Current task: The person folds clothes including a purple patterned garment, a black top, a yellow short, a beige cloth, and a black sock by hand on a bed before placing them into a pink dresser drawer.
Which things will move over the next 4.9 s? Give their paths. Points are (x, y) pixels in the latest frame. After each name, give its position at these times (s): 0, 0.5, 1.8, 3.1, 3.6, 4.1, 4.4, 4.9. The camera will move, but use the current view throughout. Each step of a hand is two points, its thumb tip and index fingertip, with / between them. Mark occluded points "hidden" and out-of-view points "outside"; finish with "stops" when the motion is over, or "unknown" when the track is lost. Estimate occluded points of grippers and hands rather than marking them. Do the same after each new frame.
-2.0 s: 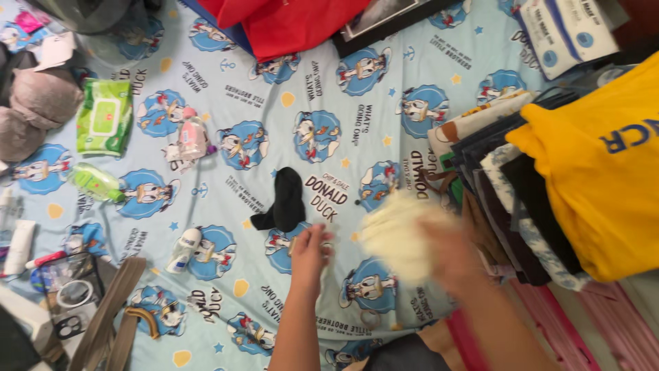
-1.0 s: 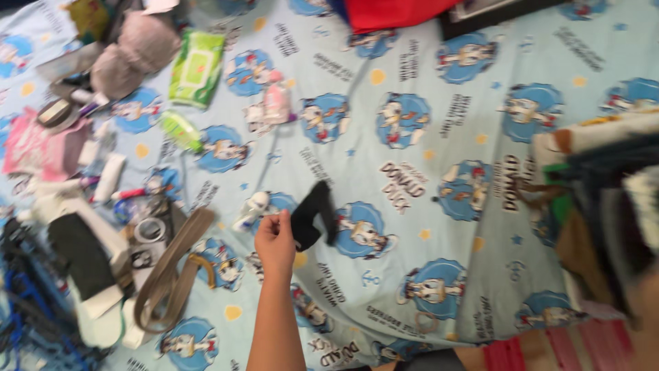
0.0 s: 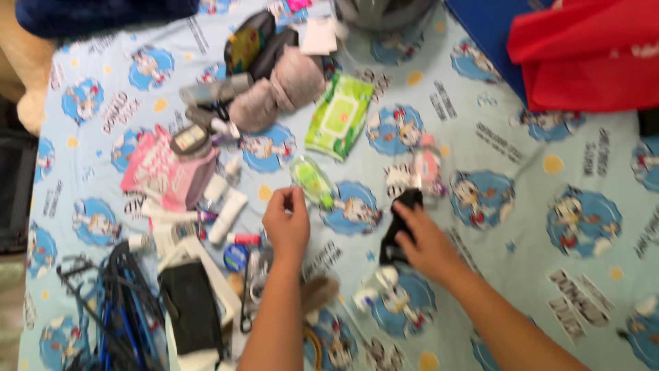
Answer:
pale pink lace bra: (278, 91) (297, 90) outside outside hidden hidden hidden hidden
left hand: (299, 190)/(297, 193) (285, 132)/(267, 98) outside unknown
right hand: (398, 236)/(399, 205) (385, 247)/(384, 204) outside/(574, 353) outside unknown

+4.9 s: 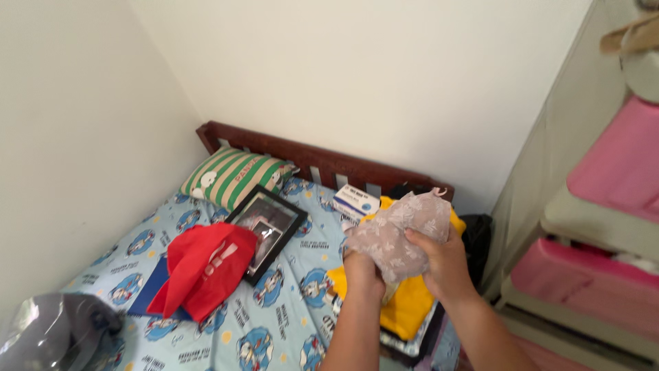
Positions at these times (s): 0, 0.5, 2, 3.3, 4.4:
black sock: hidden hidden outside (360, 310) (363, 264)
pale pink lace bra: (399, 235) (393, 242) hidden (399, 229) (388, 223)
left hand: (365, 235)/(374, 227) (359, 265)/(352, 259) outside (346, 297)/(343, 295) (359, 269)/(335, 251)
right hand: (409, 234)/(416, 214) (399, 235)/(432, 209) outside (371, 297)/(366, 305) (375, 251)/(375, 226)

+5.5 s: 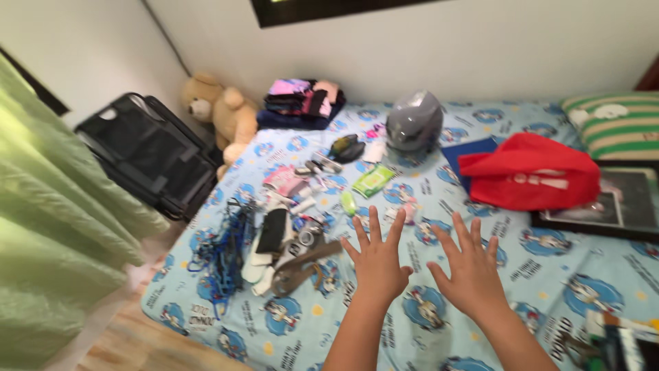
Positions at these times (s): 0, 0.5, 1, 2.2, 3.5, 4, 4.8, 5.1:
left hand: (411, 274)/(403, 212) (455, 299)/(472, 228) outside unknown
right hand: (429, 265)/(436, 228) (493, 304)/(515, 257) unknown

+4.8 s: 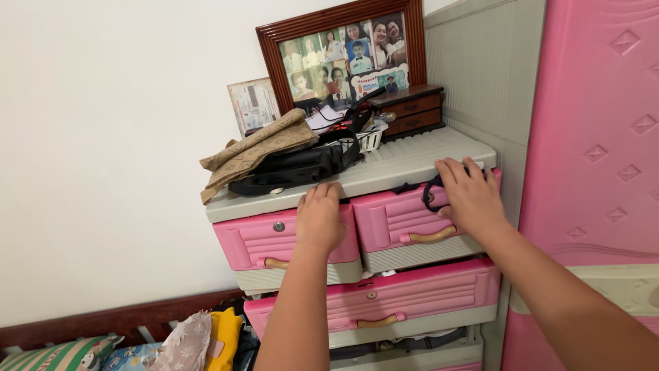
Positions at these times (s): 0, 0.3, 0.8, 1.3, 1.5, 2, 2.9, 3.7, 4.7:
dark garment with strap: (430, 188) (430, 188) (430, 188) (471, 180) (459, 186) (431, 187) (436, 185) hidden hidden
small pink drawer: (422, 222) (422, 222) (425, 225) (439, 232) (437, 238) (435, 241) (443, 240) (436, 231) (427, 222)
left hand: (336, 224)/(337, 183) (338, 223)/(338, 186) (334, 220)/(331, 193) (464, 207)/(462, 182) (448, 186)/(430, 205) (416, 172)/(414, 169) (424, 195)/(415, 208) (427, 189)/(416, 195) (419, 185)/(420, 175)
right hand: (443, 217)/(440, 164) (429, 224)/(442, 182) (426, 247)/(423, 239) (423, 261)/(426, 247) (442, 257)/(445, 241) (424, 195)/(424, 193) (434, 203)/(445, 209) (431, 188)/(438, 195) (433, 179)/(435, 167)

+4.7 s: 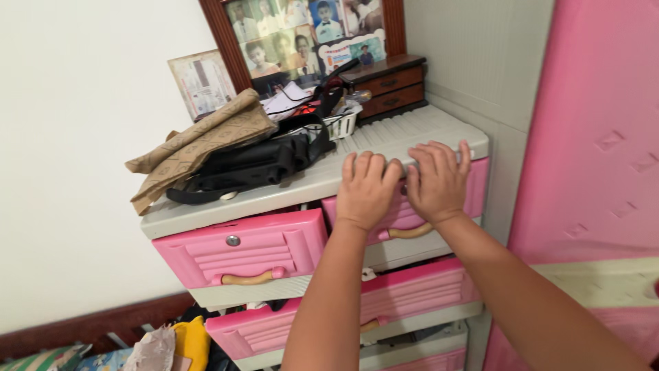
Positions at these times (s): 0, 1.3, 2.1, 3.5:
small pink drawer: (242, 261) (246, 263) (246, 247) (254, 241)
wide pink drawer: (366, 311) (366, 311) (366, 311) (359, 327)
left hand: (395, 175)/(395, 163) (283, 277)/(269, 272) (278, 262)/(266, 256) (293, 304)/(288, 303)
right hand: (411, 166)/(413, 152) (291, 253)/(310, 198) (291, 241)/(302, 195) (334, 355)/(343, 343)

